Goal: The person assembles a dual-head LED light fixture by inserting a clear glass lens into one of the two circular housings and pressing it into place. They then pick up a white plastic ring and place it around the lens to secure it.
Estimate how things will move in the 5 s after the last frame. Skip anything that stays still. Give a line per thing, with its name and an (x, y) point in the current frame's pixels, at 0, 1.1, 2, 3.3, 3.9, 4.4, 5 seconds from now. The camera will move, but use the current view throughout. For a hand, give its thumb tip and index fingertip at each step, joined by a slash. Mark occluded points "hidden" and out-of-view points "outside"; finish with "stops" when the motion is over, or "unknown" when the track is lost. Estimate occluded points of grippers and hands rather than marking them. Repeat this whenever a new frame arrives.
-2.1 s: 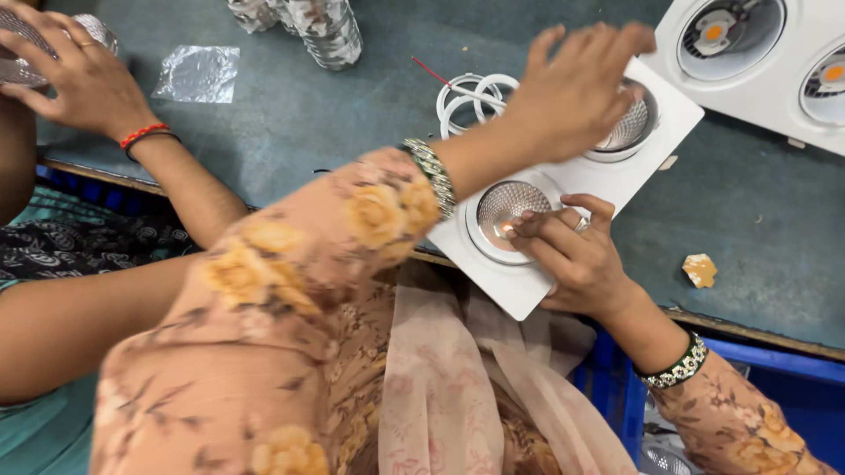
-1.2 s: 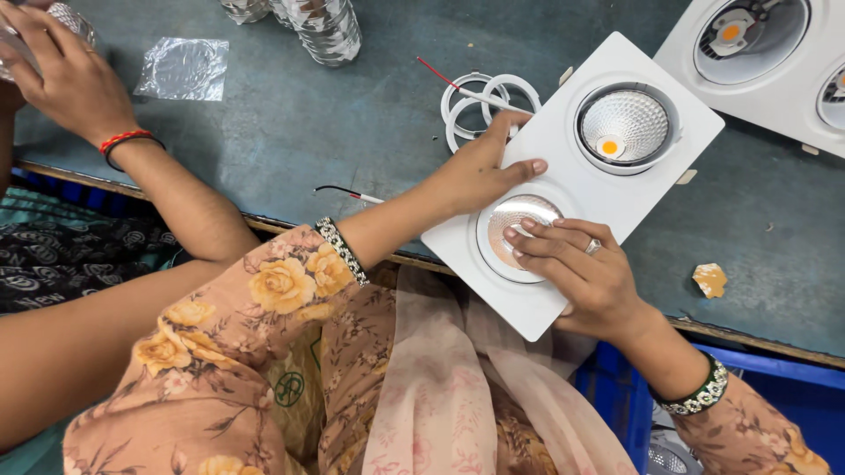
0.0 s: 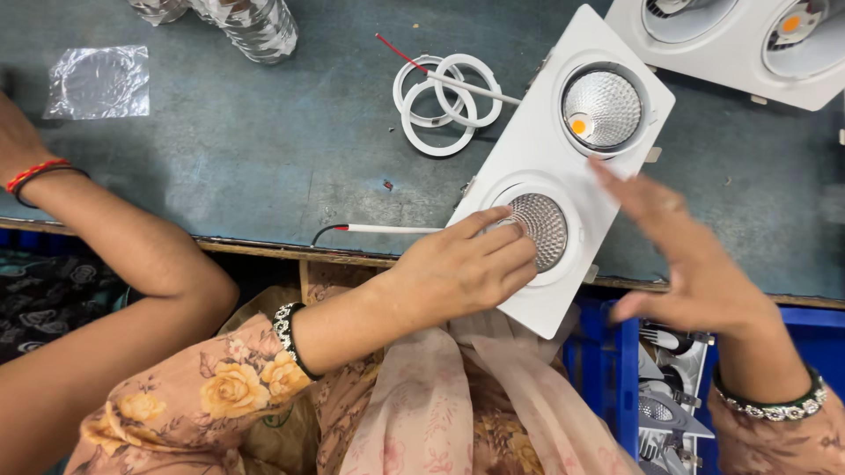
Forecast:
white dual-head LED light fixture: (565, 172) (559, 169) (557, 166) (544, 160) (528, 169) (546, 183) (584, 207)
white plastic ring: (531, 231) (519, 220) (520, 221) (511, 218) (502, 220) (521, 243) (550, 265)
left hand: (511, 271)/(514, 265) (451, 258)/(461, 155) (456, 246)/(461, 147) (537, 177)/(509, 59) (505, 135)/(492, 119) (502, 205)/(481, 131) (511, 273)/(519, 191)
right hand: (613, 307)/(608, 163) (485, 275)/(533, 106) (612, 248)/(595, 95) (550, 220)/(575, 180) (560, 219)/(556, 190) (629, 213)/(660, 161) (559, 197)/(576, 94)

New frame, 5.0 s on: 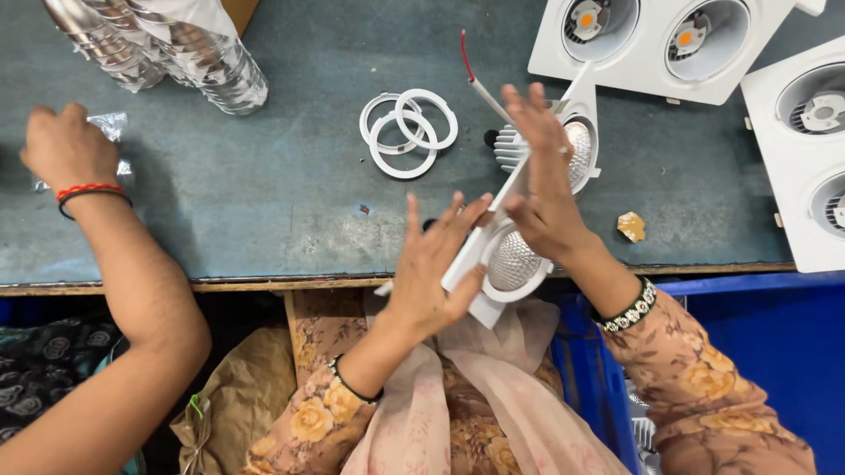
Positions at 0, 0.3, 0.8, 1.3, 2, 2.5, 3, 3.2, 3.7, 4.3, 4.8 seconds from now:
white dual-head LED light fixture: (535, 205) (489, 169) (494, 173) (495, 172) (482, 178) (472, 176) (532, 173) (530, 173) (556, 171) (539, 170) (531, 168)
white plastic ring: (515, 260) (452, 209) (454, 206) (453, 203) (434, 206) (420, 207) (534, 228) (531, 232) (561, 239) (534, 232) (521, 230)
left hand: (483, 274)/(478, 199) (403, 184)/(410, 149) (404, 177)/(414, 149) (401, 172)/(413, 145) (382, 177)/(392, 150) (370, 173)/(379, 148) (476, 272)/(452, 218) (514, 314)/(500, 228) (544, 287)/(570, 260) (510, 294)/(538, 244) (498, 286)/(480, 189)
right hand: (510, 197)/(512, 111) (409, 145)/(414, 97) (410, 145)/(417, 46) (408, 149)/(416, 38) (546, 126)/outside (504, 239)/(490, 219) (588, 184)/(570, 167) (588, 187)/(571, 169) (605, 204)/(588, 185) (572, 218)/(580, 174) (558, 205)/(598, 152)

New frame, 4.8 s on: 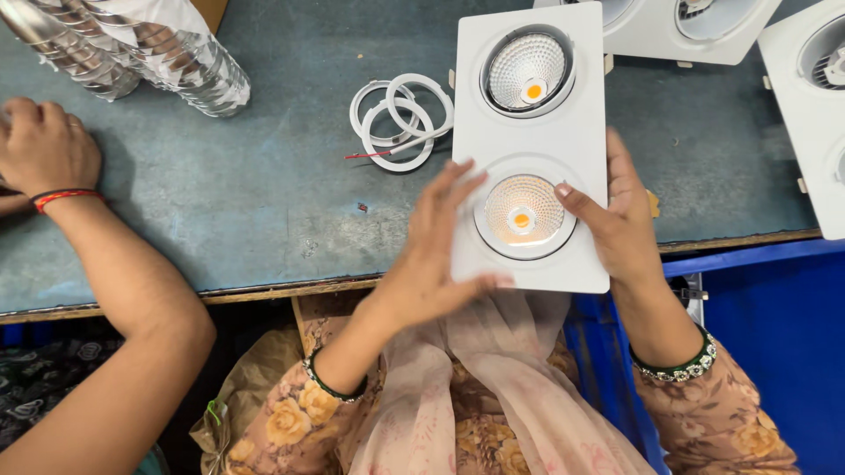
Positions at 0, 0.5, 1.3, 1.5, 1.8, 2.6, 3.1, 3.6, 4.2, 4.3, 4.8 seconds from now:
white dual-head LED light fixture: (531, 148) (539, 145) (539, 151) (549, 150) (552, 149) (538, 150) (533, 146) (497, 145) (473, 150) stops
white plastic ring: (524, 214) (532, 218) (533, 220) (545, 220) (550, 221) (535, 222) (531, 219) (489, 219) (466, 224) stops
left hand: (504, 275)/(478, 175) (507, 186)/(502, 142) (529, 250)/(520, 173) (528, 272)/(544, 220) (527, 262)/(540, 236) (508, 261)/(534, 224) (501, 262)/(526, 223) (487, 253)/(488, 219) (450, 254)/(459, 228) (444, 257)/(454, 230) (446, 255)/(453, 230)
right hand: (562, 185)/(602, 126) (550, 276)/(535, 204) (548, 282)/(538, 227) (548, 274)/(557, 211) (559, 268)/(553, 216) (545, 276)/(549, 220) (556, 277)/(539, 213) (526, 286)/(533, 197) (489, 298)/(519, 205) (488, 300)/(519, 207) (498, 296)/(517, 205)

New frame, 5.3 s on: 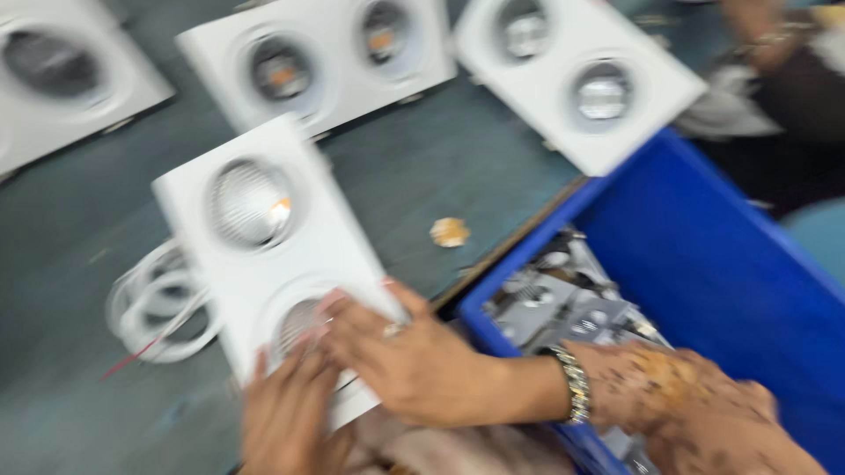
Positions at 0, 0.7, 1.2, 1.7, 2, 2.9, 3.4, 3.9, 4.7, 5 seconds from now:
white dual-head LED light fixture: (281, 270) (319, 258) (299, 260) (311, 255) (334, 253) (333, 251) (302, 258) (323, 238) (349, 233) (347, 233)
white plastic ring: (314, 336) (353, 322) (339, 325) (351, 322) (371, 332) (370, 331) (343, 318) (368, 297) (385, 286) (382, 285)
left hand: (341, 406)/(336, 357) (360, 376)/(352, 354) (372, 379)/(297, 335) (371, 378)/(288, 327) (366, 392)/(310, 339) (367, 384)/(309, 335) (353, 390)/(250, 325) (347, 333)/(309, 291) (369, 324)/(324, 282) (369, 325)/(320, 282)
right hand: (374, 377)/(325, 328) (410, 362)/(352, 327) (374, 396)/(372, 283) (386, 395)/(366, 295) (397, 397)/(383, 313) (399, 391)/(385, 315) (402, 410)/(357, 305) (202, 340)/(134, 219) (226, 298)/(172, 191) (198, 270)/(143, 147)

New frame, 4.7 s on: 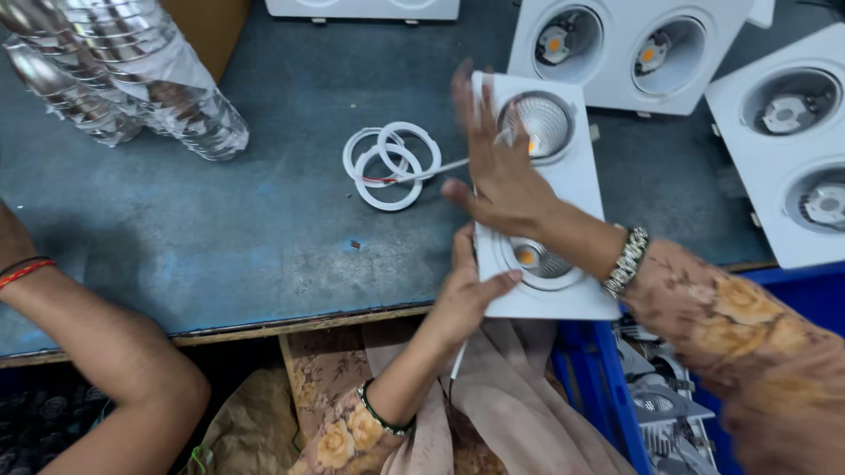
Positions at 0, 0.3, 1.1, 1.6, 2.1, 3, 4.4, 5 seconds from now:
white dual-head LED light fixture: (541, 195) (542, 195) (538, 194) (544, 196) (535, 200) (517, 202) (514, 197) (519, 209)
white plastic ring: (543, 253) (542, 251) (538, 250) (541, 253) (529, 256) (512, 256) (506, 248) (322, 270)
left hand: (517, 273)/(488, 224) (516, 275)/(488, 221) (514, 277)/(486, 222) (514, 281)/(487, 223) (491, 276)/(475, 225) (537, 291)/(526, 216) (496, 227)/(520, 201) (310, 243)/(319, 217)
right hand: (448, 187)/(465, 90) (455, 155)/(481, 48) (477, 147)/(508, 64) (491, 138)/(544, 45) (555, 171)/(570, 94) (554, 238)/(538, 219) (553, 238)/(537, 218) (558, 251)/(541, 233)

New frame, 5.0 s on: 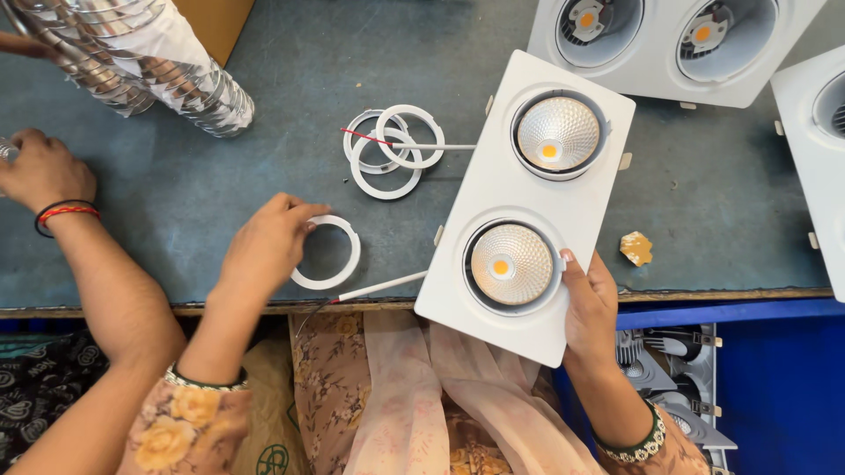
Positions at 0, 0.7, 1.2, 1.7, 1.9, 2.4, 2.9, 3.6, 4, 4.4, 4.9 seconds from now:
left hand: (312, 224)/(322, 198) (499, 413)/(539, 306) (530, 409)/(555, 290) (467, 369)/(477, 304) (474, 364)/(493, 280) (478, 324)/(500, 309) (491, 330)/(511, 315) (488, 260)/(464, 170) (499, 254)/(495, 207) (496, 250)/(488, 210) (495, 246)/(489, 204)
right hand: (568, 255)/(553, 232) (570, 253)/(553, 229) (572, 249)/(556, 231) (576, 253)/(556, 227) (553, 270)/(554, 232) (535, 288)/(553, 239) (511, 392)/(556, 297) (537, 315)/(527, 299) (536, 315)/(530, 308) (522, 318)/(524, 316) (526, 315)/(534, 312)

